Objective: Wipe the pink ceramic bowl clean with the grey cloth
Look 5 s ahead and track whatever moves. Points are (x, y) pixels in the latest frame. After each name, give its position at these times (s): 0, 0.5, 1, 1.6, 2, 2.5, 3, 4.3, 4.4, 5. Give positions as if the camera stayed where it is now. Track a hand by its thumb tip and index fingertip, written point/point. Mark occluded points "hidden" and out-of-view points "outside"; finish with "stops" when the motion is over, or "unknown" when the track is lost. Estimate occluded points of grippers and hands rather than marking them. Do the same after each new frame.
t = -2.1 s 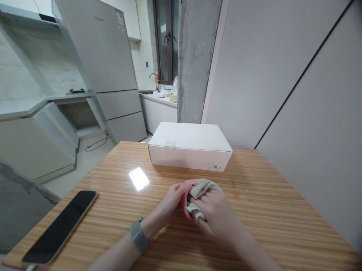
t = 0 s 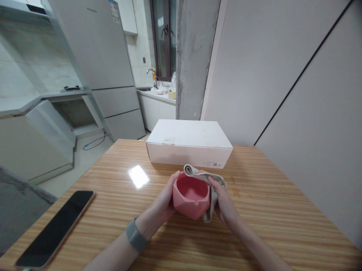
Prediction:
pink ceramic bowl: (191, 196) (196, 195) (192, 186) (201, 197) (197, 184) (198, 196) (199, 191) (200, 191) (196, 186) (200, 197)
grey cloth: (210, 185) (211, 180) (210, 178) (210, 175) (211, 173) (208, 175) (210, 173) (210, 174) (209, 175) (212, 177)
left hand: (181, 171)/(193, 174) (184, 174)/(198, 183) (185, 177)/(194, 173) (188, 181)/(201, 188) (189, 182)/(196, 175) (186, 179)/(196, 184) (185, 176)/(198, 184) (186, 180)/(191, 187) (186, 180)/(189, 183) (186, 180)/(196, 185)
right hand: (207, 176)/(197, 173) (208, 174)/(200, 172) (209, 177)/(199, 169) (212, 174)/(203, 171) (212, 176)/(204, 170) (209, 177)/(202, 174) (211, 176)/(204, 174) (210, 177)/(204, 177) (210, 177)/(203, 175) (209, 179)/(199, 166)

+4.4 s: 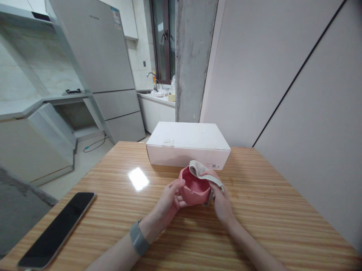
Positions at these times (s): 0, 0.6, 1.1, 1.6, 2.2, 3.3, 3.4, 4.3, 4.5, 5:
pink ceramic bowl: (195, 187) (198, 198) (194, 187) (197, 195) (194, 187) (201, 197) (201, 198) (196, 196) (194, 189) (193, 187)
left hand: (185, 182)/(188, 184) (185, 182)/(194, 186) (184, 180)/(187, 180) (184, 178)/(197, 186) (185, 181)/(186, 176) (185, 180)/(193, 188) (187, 182)/(193, 190) (184, 179)/(192, 186) (184, 179)/(188, 181) (187, 181)/(183, 175)
right hand: (208, 178)/(201, 176) (207, 180)/(197, 168) (207, 180)/(201, 173) (208, 176)/(201, 174) (205, 176)/(199, 171) (210, 177)/(202, 175) (209, 178)/(202, 175) (206, 179)/(199, 173) (206, 179)/(199, 171) (200, 184)/(204, 163)

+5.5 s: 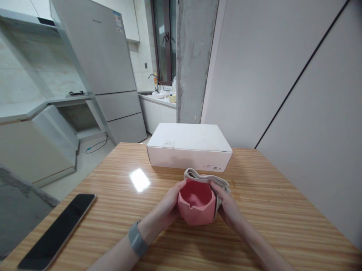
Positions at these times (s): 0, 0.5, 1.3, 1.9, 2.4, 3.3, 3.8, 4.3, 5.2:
pink ceramic bowl: (196, 202) (198, 193) (199, 193) (201, 199) (201, 195) (200, 203) (200, 195) stops
left hand: (186, 180)/(195, 185) (183, 176)/(197, 179) (193, 191)/(189, 176) (189, 184)/(194, 178) (185, 180)/(194, 180) (187, 184)/(196, 190) (187, 184)/(192, 188) unknown
right hand: (210, 180)/(201, 178) (213, 181)/(207, 175) (214, 181)/(208, 175) (213, 180)/(206, 177) (214, 180)/(208, 175) (211, 181)/(205, 177) stops

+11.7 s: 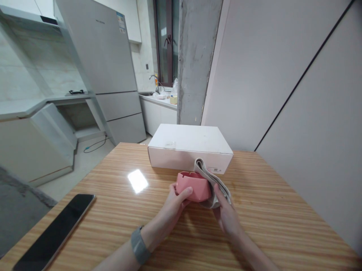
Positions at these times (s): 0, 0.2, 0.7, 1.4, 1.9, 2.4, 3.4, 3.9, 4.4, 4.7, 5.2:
pink ceramic bowl: (193, 187) (197, 187) (198, 195) (202, 192) (197, 192) (200, 188) (198, 186) stops
left hand: (189, 186)/(185, 183) (186, 182)/(189, 181) (192, 191)/(192, 184) (186, 184)/(189, 183) (187, 187)/(194, 184) (187, 184)/(195, 180) (184, 182)/(184, 173) (182, 180)/(189, 177) (182, 179)/(188, 176) (186, 183)/(191, 176) (188, 183)/(188, 172)

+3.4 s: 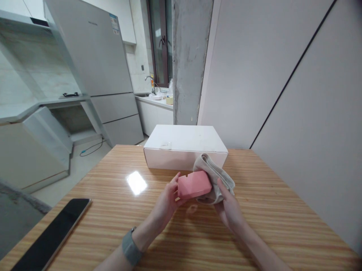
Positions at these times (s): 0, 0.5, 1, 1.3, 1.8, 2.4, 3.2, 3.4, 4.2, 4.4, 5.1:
left hand: (180, 181)/(181, 173) (178, 180)/(185, 176) (178, 179)/(184, 176) (182, 183)/(187, 175) (183, 183)/(184, 171) (181, 183)/(180, 171) (186, 189)/(178, 171) (184, 186)/(177, 171) (181, 184)/(183, 173) (185, 186)/(179, 171) (182, 186)/(190, 177)
right hand: (217, 177)/(208, 173) (214, 180)/(204, 176) (215, 179)/(208, 173) (217, 178)/(208, 172) (215, 181)/(208, 173) (218, 177)/(209, 172) (215, 182)/(206, 176) (212, 182)/(204, 178) (214, 178)/(205, 175) stops

